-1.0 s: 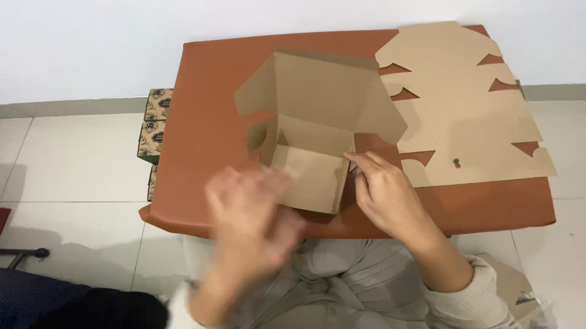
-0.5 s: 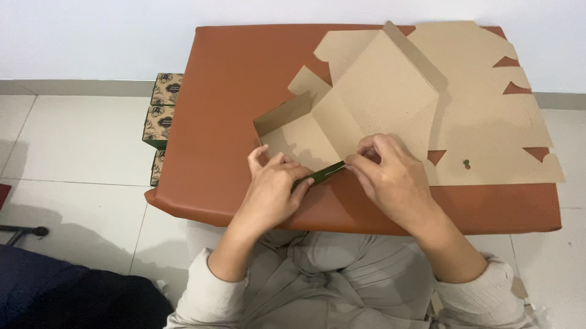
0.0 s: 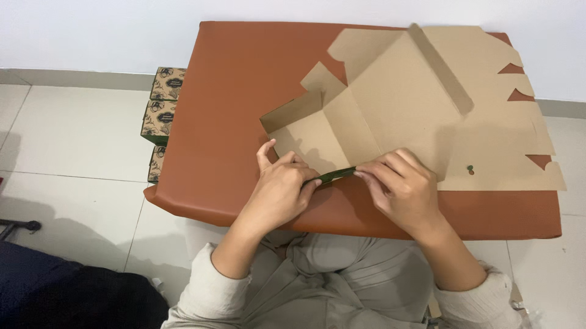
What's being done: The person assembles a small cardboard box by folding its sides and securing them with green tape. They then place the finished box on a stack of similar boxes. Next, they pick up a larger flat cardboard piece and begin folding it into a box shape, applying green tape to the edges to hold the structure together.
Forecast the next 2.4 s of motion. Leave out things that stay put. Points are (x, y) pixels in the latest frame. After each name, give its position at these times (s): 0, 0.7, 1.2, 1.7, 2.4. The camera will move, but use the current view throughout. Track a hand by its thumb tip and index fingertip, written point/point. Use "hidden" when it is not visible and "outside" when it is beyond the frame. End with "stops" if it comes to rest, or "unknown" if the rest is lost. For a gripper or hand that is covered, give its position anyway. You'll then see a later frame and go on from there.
right hand: (362, 169)/(361, 170) (352, 172)/(352, 174) (359, 168)/(356, 164) (355, 167)/(355, 169) (355, 174)/(351, 179)

